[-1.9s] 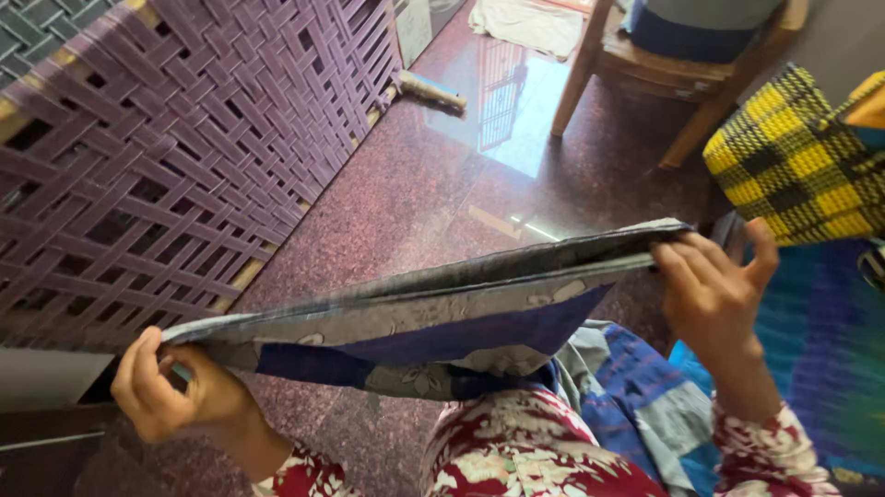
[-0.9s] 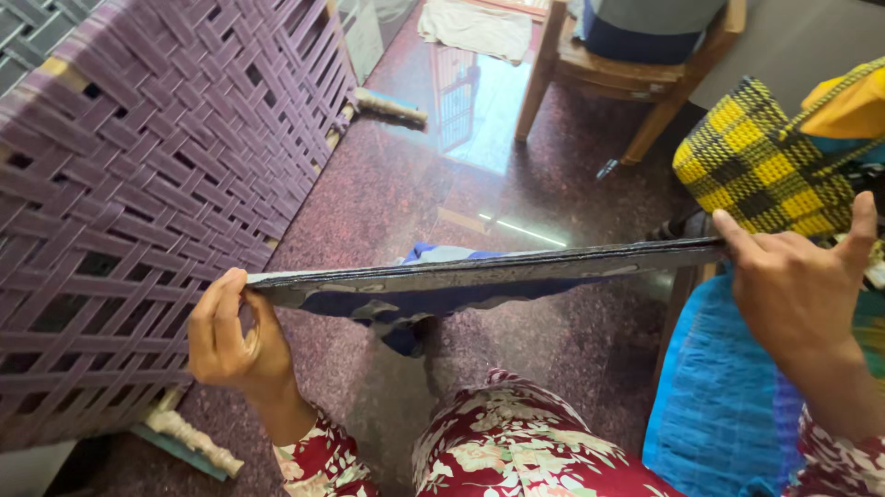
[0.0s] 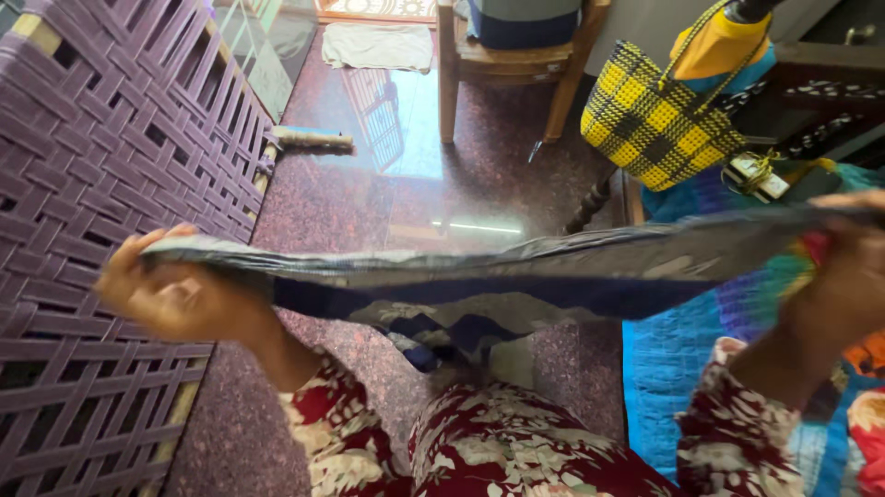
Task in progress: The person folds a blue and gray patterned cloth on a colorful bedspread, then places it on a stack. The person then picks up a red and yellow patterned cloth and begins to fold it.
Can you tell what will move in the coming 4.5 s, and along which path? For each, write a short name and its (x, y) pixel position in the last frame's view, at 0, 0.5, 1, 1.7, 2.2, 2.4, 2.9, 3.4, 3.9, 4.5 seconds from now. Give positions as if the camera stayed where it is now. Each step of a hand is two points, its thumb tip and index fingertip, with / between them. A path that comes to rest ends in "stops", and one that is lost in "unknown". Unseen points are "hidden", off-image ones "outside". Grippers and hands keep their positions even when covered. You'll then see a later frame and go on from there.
blue and gray patterned cloth: (463, 293) (491, 303) (506, 283) (495, 347) (480, 370) (481, 369) (478, 375) (518, 284) (551, 292) (596, 311)
left hand: (172, 243)/(164, 235) (201, 247)/(192, 255) (231, 235)/(222, 256) (513, 233)/(498, 231) (522, 267)/(479, 250) (527, 266)/(484, 249) (533, 259)/(476, 185) (453, 297)/(438, 272) (494, 288)/(489, 243) (515, 308)/(499, 274)
right hand: (825, 215)/(825, 211) (863, 264)/(879, 253) (844, 273)/(865, 279) (580, 234)/(607, 223) (566, 284)/(577, 284) (547, 289)/(561, 291) (520, 261)/(530, 258) (614, 217)/(645, 227) (671, 253)/(707, 262) (729, 288)/(764, 306)

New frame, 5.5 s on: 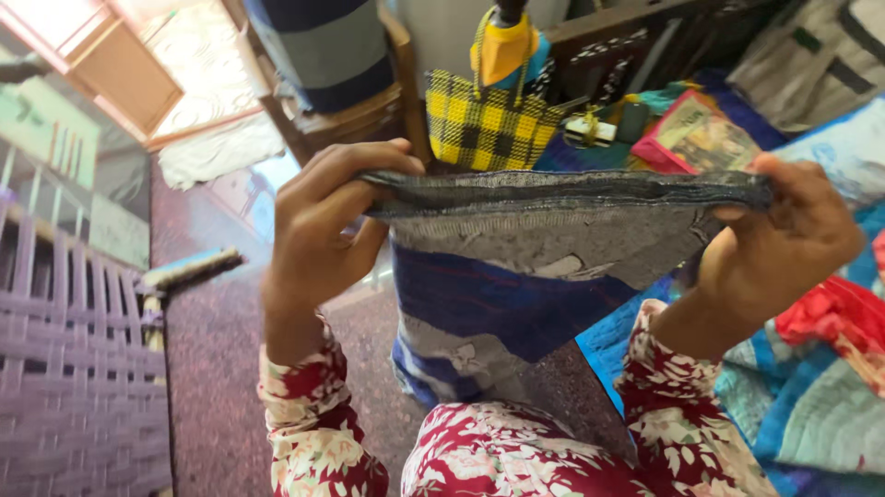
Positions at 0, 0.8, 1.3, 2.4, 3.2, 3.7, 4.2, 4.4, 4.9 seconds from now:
blue and gray patterned cloth: (526, 269) (686, 363) (731, 355) (506, 311) (435, 344) (417, 253) (408, 297) (400, 278) (428, 296)
left hand: (398, 207)/(391, 205) (613, 204)/(622, 149) (651, 323)/(671, 264) (488, 333)/(506, 312) (366, 358)/(399, 341) (359, 309)/(344, 302) (339, 321)/(328, 313) (369, 337)/(352, 317) (391, 351)/(383, 346)
right hand: (709, 194)/(760, 163) outside outside (579, 293)/(569, 282) (475, 315)/(466, 296) (476, 237)/(482, 224) (469, 281)/(466, 268) (471, 273)/(471, 258) (478, 307)/(473, 294)

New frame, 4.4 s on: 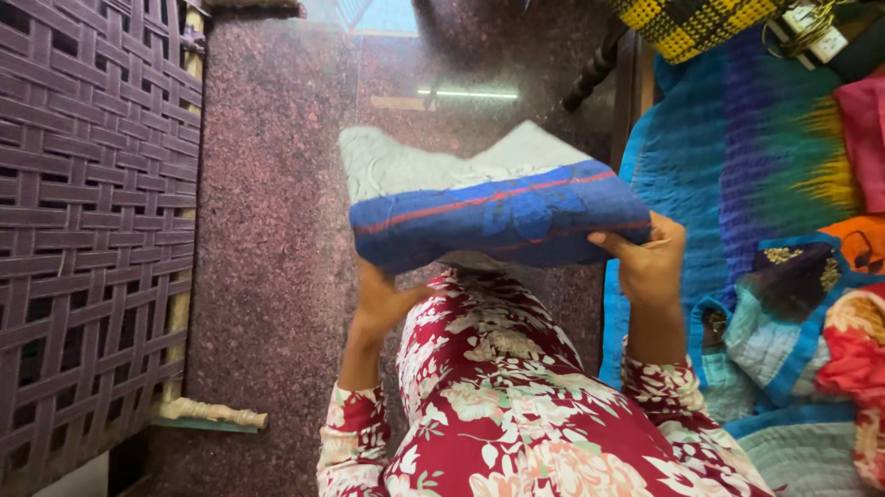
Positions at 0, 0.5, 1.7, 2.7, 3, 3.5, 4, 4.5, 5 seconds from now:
blue and gray patterned cloth: (495, 204) (514, 219) (491, 233) (498, 229) (491, 224) (491, 230) (482, 230) (494, 194) (490, 207)
left hand: (434, 265)/(420, 232) (451, 272)/(442, 260) (438, 248)/(429, 234) (420, 242)/(432, 232) (428, 239)/(437, 215) (424, 241)/(434, 219) (406, 236)/(428, 223) (422, 193)/(432, 170) (410, 204)/(431, 196)
right hand: (590, 235)/(599, 213) (567, 253)/(568, 233) (544, 236)/(551, 224) (578, 223)/(564, 214) (560, 224)/(548, 194) (561, 220)/(547, 220) (554, 210)/(547, 208) (580, 175)/(573, 174) (583, 186)/(576, 182)

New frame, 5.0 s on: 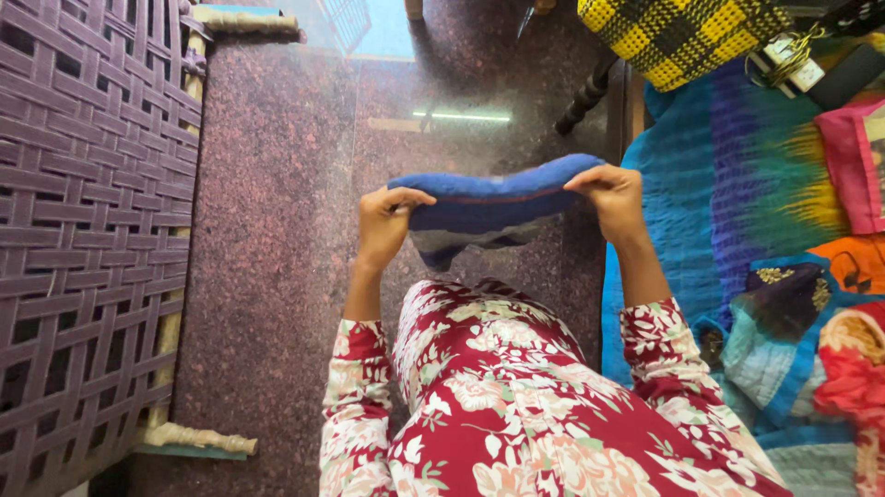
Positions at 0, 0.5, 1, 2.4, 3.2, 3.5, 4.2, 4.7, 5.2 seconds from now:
blue and gray patterned cloth: (487, 207) (557, 152) (566, 148) (619, 145) (586, 147) (588, 151) (587, 205) (583, 259) (567, 244)
left hand: (410, 202)/(430, 194) (470, 189)/(512, 138) (483, 152)/(490, 120) (556, 186)/(552, 111) (518, 108)/(525, 73) (488, 106)/(497, 89) (542, 150)/(553, 129) (599, 208)/(608, 176) (581, 208)/(570, 199)
right hand: (577, 189)/(571, 186) (647, 109)/(656, 88) (666, 98)/(675, 78) (704, 92)/(696, 91) (699, 149)/(720, 118) (693, 145)/(701, 110) (643, 177)/(612, 163) (635, 211)/(608, 151) (591, 194)/(599, 171)

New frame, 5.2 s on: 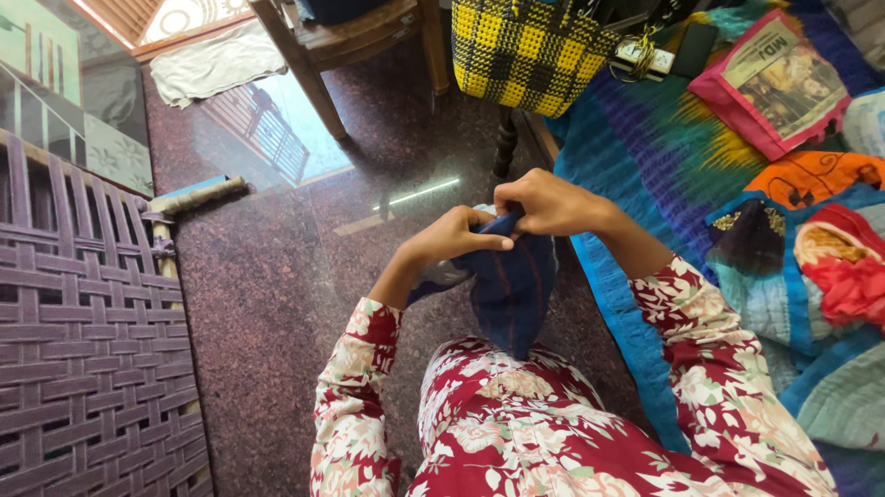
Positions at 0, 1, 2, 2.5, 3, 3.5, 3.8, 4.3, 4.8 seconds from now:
blue and gray patterned cloth: (512, 283) (478, 248) (463, 248) (475, 238) (461, 237) (461, 252) (468, 250) (452, 251) (458, 234)
left hand: (509, 249)/(501, 244) (413, 226)/(401, 255) (380, 231)/(392, 223) (393, 228)/(401, 233) (403, 207)/(400, 209) (387, 231)/(372, 231) (381, 223)/(377, 229) (374, 216)/(361, 222) (359, 221)/(336, 206)
right hand: (510, 236)/(507, 215) (510, 215)/(493, 204) (563, 202)/(540, 206) (545, 202)/(559, 201) (532, 197)/(522, 201) (521, 210)/(507, 215) (533, 215)/(518, 215) (516, 228)/(515, 223) (550, 205)/(553, 197)

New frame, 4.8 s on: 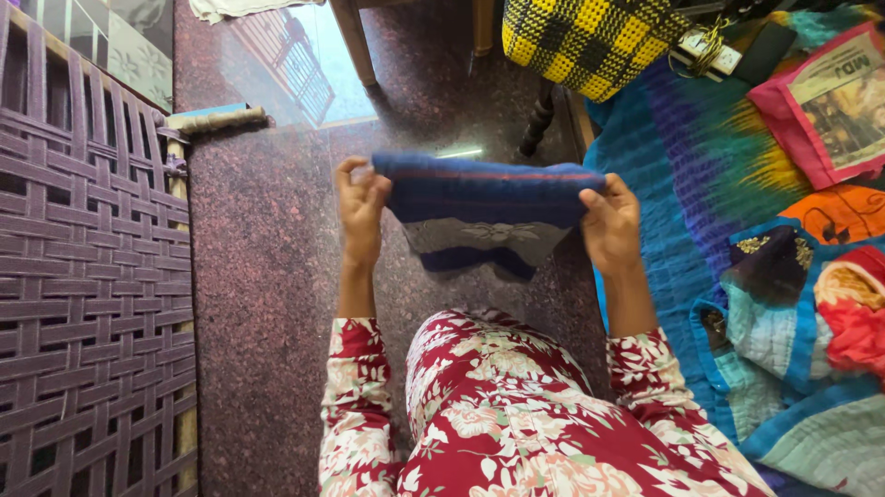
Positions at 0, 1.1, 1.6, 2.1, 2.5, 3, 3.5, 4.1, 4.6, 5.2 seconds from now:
blue and gray patterned cloth: (484, 210) (666, 257) outside outside (811, 239) (684, 277) (665, 291) (700, 259) (675, 238) (642, 245)
left hand: (384, 179)/(362, 160) (596, 169)/(610, 149) outside outside (663, 229)/(679, 230) (572, 296)/(583, 266) (534, 314)/(550, 297) (656, 223)/(674, 211) (663, 200)/(668, 167) (631, 223)/(603, 203)
right hand: (586, 195)/(591, 187) (809, 300)/(855, 284) outside unknown

